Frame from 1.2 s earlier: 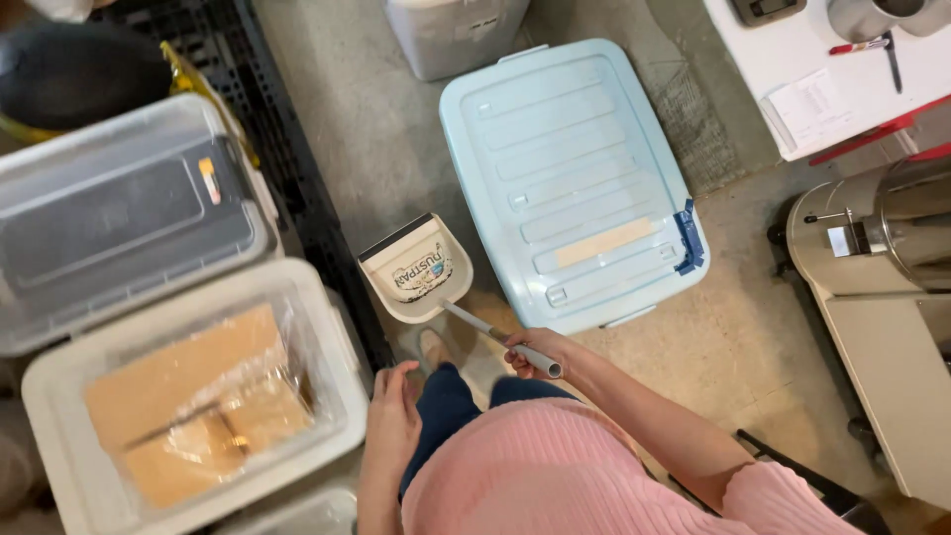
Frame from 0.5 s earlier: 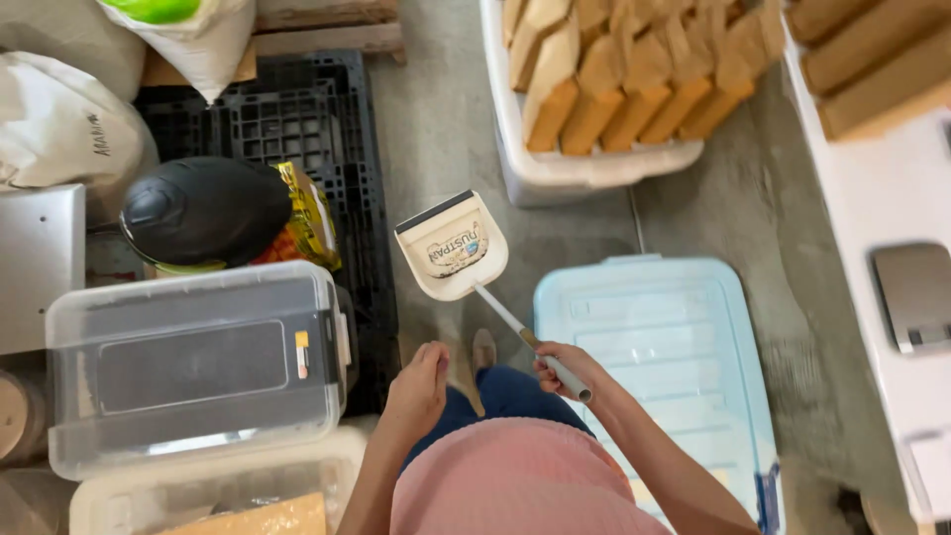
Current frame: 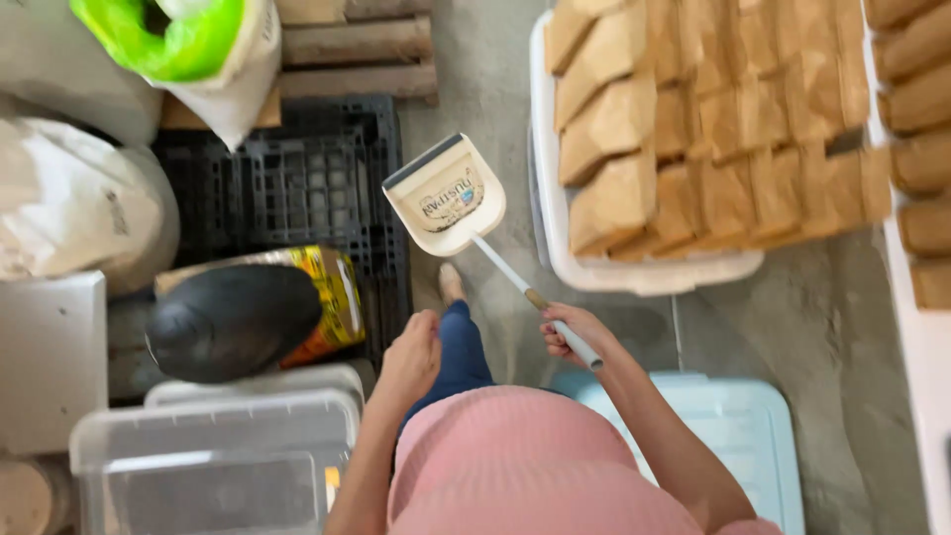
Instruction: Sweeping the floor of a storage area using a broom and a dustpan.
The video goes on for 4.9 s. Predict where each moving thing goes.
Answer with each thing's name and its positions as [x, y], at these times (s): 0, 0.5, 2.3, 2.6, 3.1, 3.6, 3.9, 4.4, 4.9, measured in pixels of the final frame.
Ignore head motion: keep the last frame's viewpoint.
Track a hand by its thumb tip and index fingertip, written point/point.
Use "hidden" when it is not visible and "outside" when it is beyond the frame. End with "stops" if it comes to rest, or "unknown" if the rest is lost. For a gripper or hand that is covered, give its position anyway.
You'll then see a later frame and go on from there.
long-handled cream dustpan: [449, 201] [433, 8] outside outside outside outside outside outside outside
left hand: [436, 336]/[438, 332] [423, 121]/[427, 111] outside outside outside outside outside outside outside
right hand: [542, 318]/[539, 310] [518, 117]/[522, 116] outside outside outside outside outside outside outside

